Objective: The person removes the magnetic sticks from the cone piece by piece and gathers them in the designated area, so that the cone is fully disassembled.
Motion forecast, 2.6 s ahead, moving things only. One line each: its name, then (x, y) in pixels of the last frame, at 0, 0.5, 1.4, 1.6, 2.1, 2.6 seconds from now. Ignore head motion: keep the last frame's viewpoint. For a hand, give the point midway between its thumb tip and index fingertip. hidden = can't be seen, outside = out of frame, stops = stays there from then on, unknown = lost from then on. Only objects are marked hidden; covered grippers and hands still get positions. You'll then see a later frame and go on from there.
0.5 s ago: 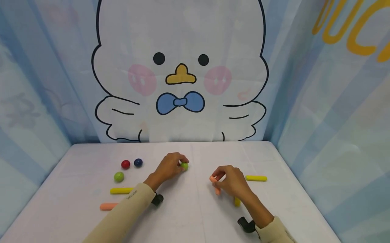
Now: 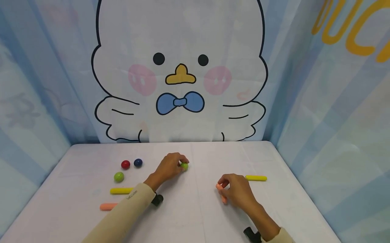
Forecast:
green magnetic ball: (185, 166) (185, 166) (180, 172) (176, 174) (154, 176) (137, 175)
left hand: (187, 166) (187, 166) (184, 171) (180, 174) (158, 175) (142, 175)

